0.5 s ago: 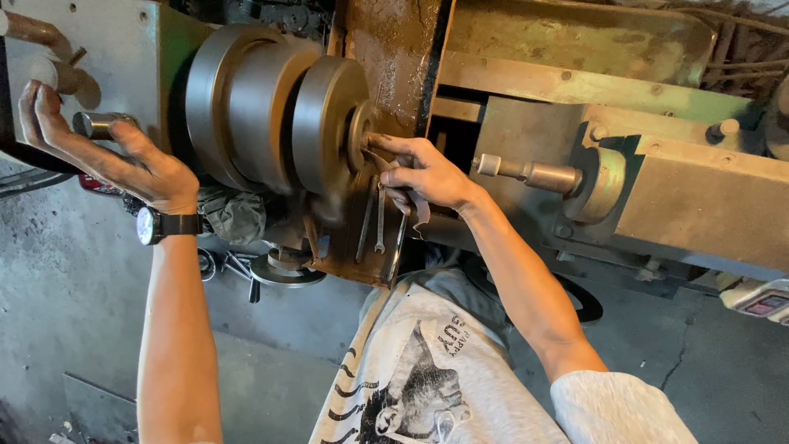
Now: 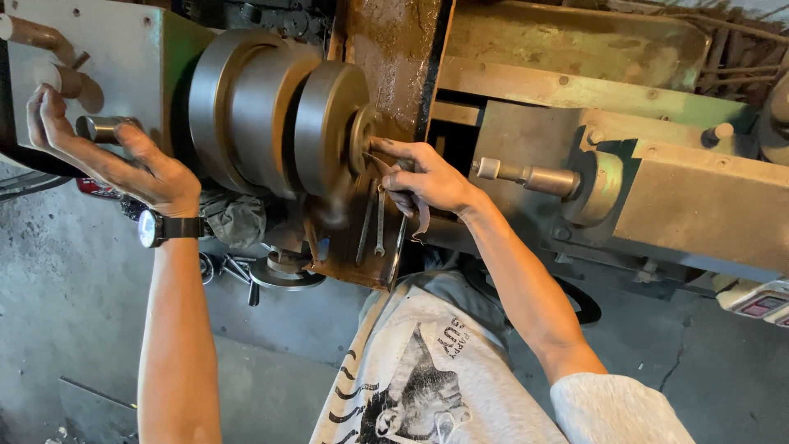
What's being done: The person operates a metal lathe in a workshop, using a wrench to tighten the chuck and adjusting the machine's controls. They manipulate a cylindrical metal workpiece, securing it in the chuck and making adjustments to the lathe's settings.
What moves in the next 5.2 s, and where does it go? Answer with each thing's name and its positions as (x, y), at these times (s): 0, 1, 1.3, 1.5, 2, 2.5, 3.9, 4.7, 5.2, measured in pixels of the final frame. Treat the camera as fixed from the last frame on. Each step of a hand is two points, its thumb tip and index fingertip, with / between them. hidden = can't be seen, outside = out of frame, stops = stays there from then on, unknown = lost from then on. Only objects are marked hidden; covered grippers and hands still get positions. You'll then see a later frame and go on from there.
strip of emery cloth: (418, 206) (417, 201) (419, 200) (416, 200) (421, 196) stops
left hand: (127, 126)/(51, 93) (130, 121)/(57, 86) (127, 119)/(55, 84) (127, 119)/(53, 83) (124, 111)/(49, 77) (125, 111)/(49, 77) (129, 118)/(54, 79) (132, 111)/(57, 77) (137, 118)/(63, 82)
right hand: (387, 182)/(361, 140) (383, 174)/(356, 144) (383, 174)/(357, 141) (384, 175)/(358, 138) (386, 170)/(360, 140) (389, 171)/(362, 142) (388, 172)/(362, 142) (391, 171)/(383, 162) (390, 174)/(385, 166)

